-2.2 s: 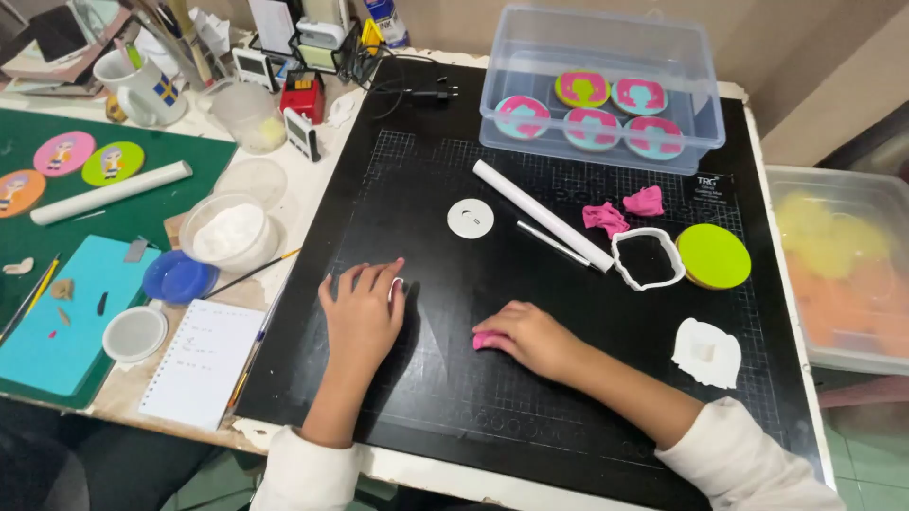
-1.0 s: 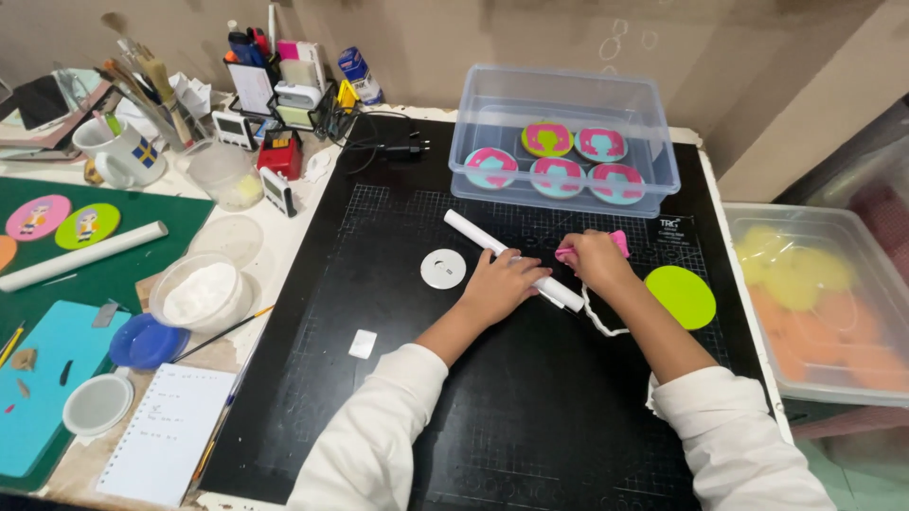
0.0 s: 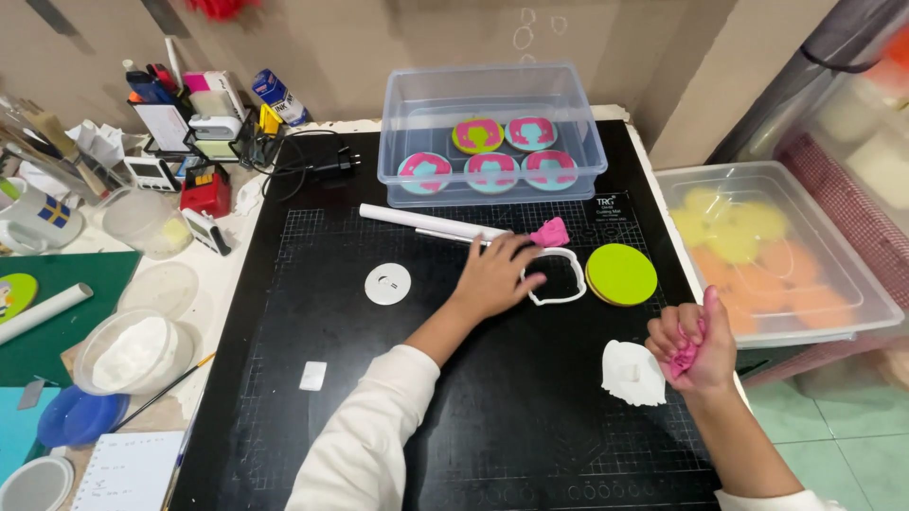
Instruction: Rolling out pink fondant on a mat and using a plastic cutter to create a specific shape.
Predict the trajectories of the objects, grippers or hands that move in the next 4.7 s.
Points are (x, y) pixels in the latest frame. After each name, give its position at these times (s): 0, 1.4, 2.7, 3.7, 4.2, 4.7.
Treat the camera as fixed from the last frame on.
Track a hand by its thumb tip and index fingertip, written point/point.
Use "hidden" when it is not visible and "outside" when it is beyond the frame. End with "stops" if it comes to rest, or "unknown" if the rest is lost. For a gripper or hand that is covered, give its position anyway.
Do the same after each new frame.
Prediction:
pink fondant being worked: (685, 352) (524, 197) (438, 373) (489, 385) (504, 386) (467, 417)
left hand: (544, 278)/(540, 250) (468, 238)/(485, 218) (406, 331)/(439, 365) (481, 383)/(492, 376) (496, 405)/(507, 384) (484, 406)/(483, 374)
right hand: (717, 289)/(700, 345) (514, 201)/(522, 164) (503, 415)/(499, 338) (473, 411)/(471, 363) (532, 353)/(501, 359) (469, 434)/(476, 368)

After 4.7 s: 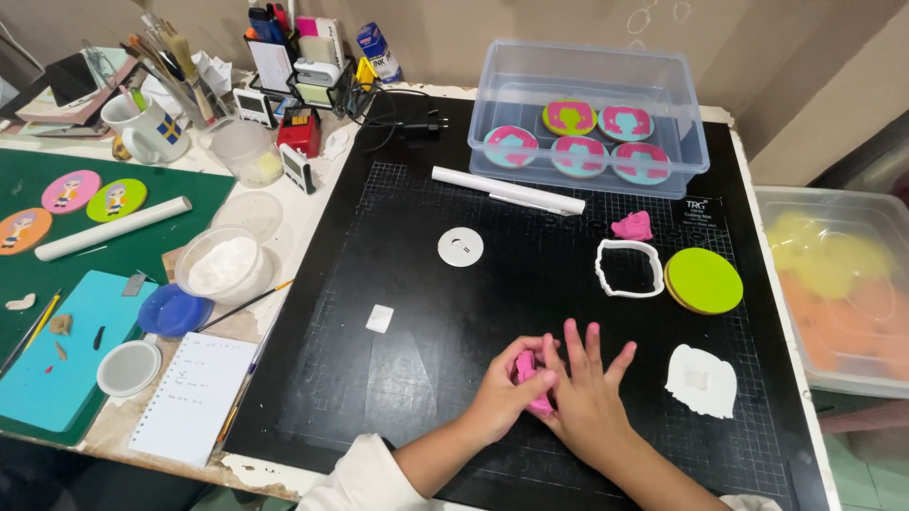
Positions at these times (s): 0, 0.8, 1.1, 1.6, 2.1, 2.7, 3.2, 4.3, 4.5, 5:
pink fondant being worked: (531, 383) (487, 346) (479, 361) (500, 346) (500, 348) (493, 386) hidden (526, 393) (535, 394) (560, 396)
white plastic embossing stamp: (702, 382) (687, 371) (697, 379) (743, 244) (691, 223) (693, 228) stops
left hand: (555, 375)/(555, 346) (504, 330)/(499, 348) (468, 328)/(476, 377) (498, 322)/(508, 340) (507, 325)/(494, 281) (493, 337)/(492, 391) (512, 346)/(555, 355) (506, 345)/(553, 359) (504, 346)/(530, 388) (527, 359)/(574, 357)
right hand: (525, 402)/(547, 338) (669, 367)/(676, 337) (699, 387)/(712, 378) (758, 244)/(762, 251) (696, 221)/(709, 225) (690, 251)/(709, 229) (535, 385)/(524, 359) (506, 413)/(510, 352) (518, 458)/(509, 391) (539, 425)/(544, 365)

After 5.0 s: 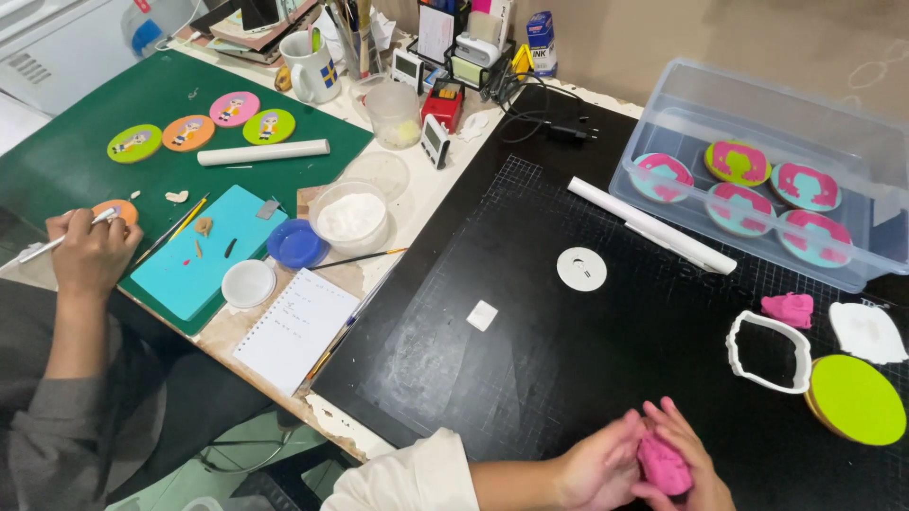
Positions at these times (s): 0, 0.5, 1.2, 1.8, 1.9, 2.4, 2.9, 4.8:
pink fondant being worked: (663, 464) (703, 473) (683, 480) (684, 478) (680, 474) outside outside outside
left hand: (636, 412)/(688, 427) (678, 469)/(687, 460) (681, 483)/(687, 462) outside/(700, 451) outside/(704, 476) outside outside/(682, 460) outside
right hand: (630, 485)/(655, 425) (754, 451)/(718, 424) (654, 495)/(687, 431) (651, 493)/(693, 440) outside/(683, 447) outside/(730, 505) outside outside

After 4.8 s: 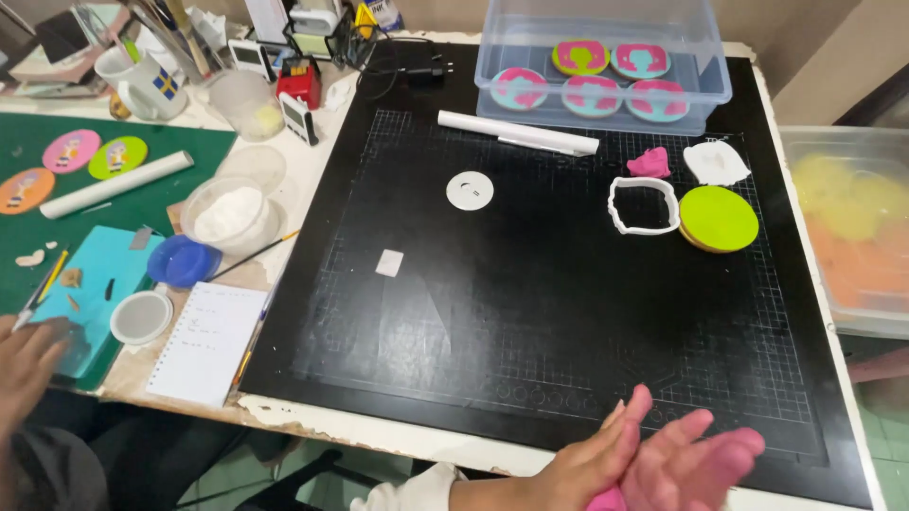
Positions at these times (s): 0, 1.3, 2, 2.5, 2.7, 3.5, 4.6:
pink fondant being worked: (608, 501) (588, 487) (584, 475) (549, 470) (549, 445) (436, 349) (550, 348)
white rolling pin: (517, 133) (517, 133) (517, 133) (517, 133) (517, 133) (518, 141) (600, 165)
left hand: outside/(639, 416) (572, 469)/(569, 406) (584, 479)/(555, 459) (470, 476)/(415, 382) outside/(501, 416) (384, 309)/(412, 309) (550, 357)/(576, 327)
right hand: (634, 406)/(688, 407) (634, 478)/(620, 350) (692, 478)/(628, 345) (531, 508)/(553, 418) (598, 486)/(588, 337) (494, 169)/(486, 147) (610, 227)/(600, 228)

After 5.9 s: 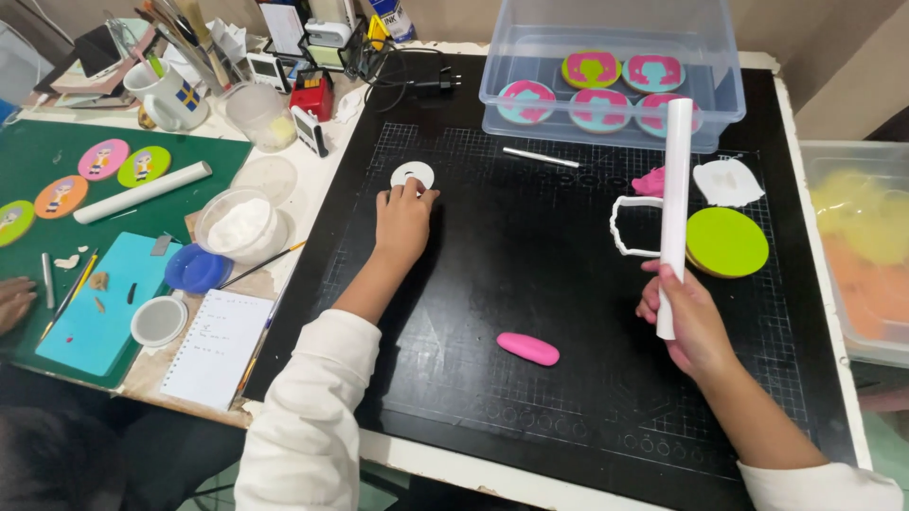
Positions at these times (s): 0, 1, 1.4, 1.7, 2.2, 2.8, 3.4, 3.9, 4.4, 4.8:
pink fondant being worked: (527, 348) (508, 374) (499, 387) hidden hidden hidden hidden (524, 302) (518, 290) (517, 292)
white rolling pin: (673, 219) (685, 204) (694, 212) (694, 213) (693, 214) (701, 212) (697, 211) (711, 211) (681, 209) (554, 261)
left hand: (431, 207)/(434, 200) (604, 428)/(630, 377) (597, 453)/(630, 416) (601, 411)/(631, 364) (605, 377)/(629, 326) (604, 369)/(638, 341) (608, 400)/(639, 356) (534, 327)/(528, 289) (511, 306)/(513, 275) (480, 307)/(483, 284)
right hand: (667, 267)/(645, 266) (678, 242)/(665, 246) (686, 249)/(672, 247) (685, 251)/(671, 248) (686, 252)/(672, 250) (694, 249)/(677, 248) (691, 250)/(676, 249) (698, 250)/(688, 247) (662, 263)/(668, 253) (588, 301)/(595, 285)

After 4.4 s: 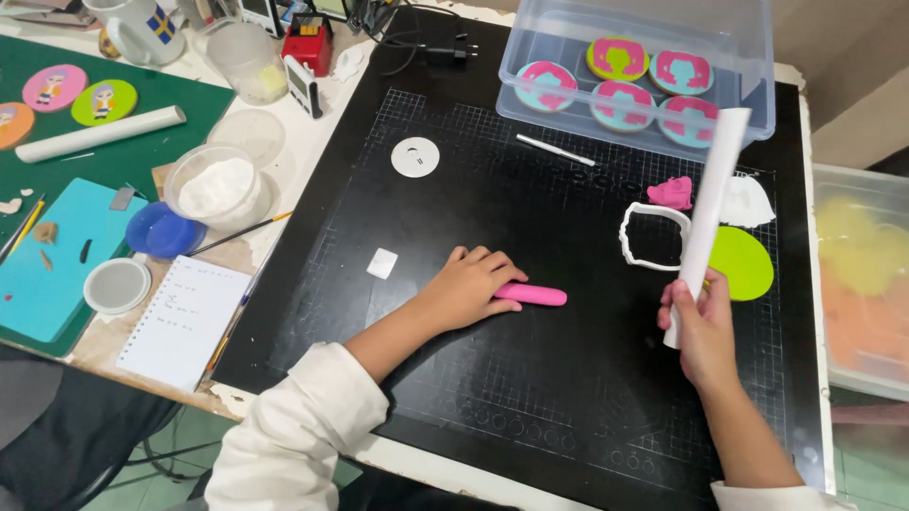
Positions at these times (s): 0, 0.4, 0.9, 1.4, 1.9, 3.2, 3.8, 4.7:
white rolling pin: (706, 227) (569, 267) (537, 309) (538, 314) (540, 304) (546, 267) (533, 300) (540, 249)
left hand: (519, 309)/(523, 277) (488, 309)/(493, 284) (518, 263)/(529, 235) (511, 256)/(524, 223) (510, 245)/(523, 212) (515, 231)/(510, 220) (496, 259)/(497, 227) (505, 177)/(516, 147)
right hand: (680, 282)/(686, 271) (602, 315)/(608, 296) (589, 300)/(601, 334) (588, 307)/(596, 314) (592, 293)/(601, 301) (584, 283)/(584, 261) (572, 306)/(580, 277) (596, 213)/(606, 214)

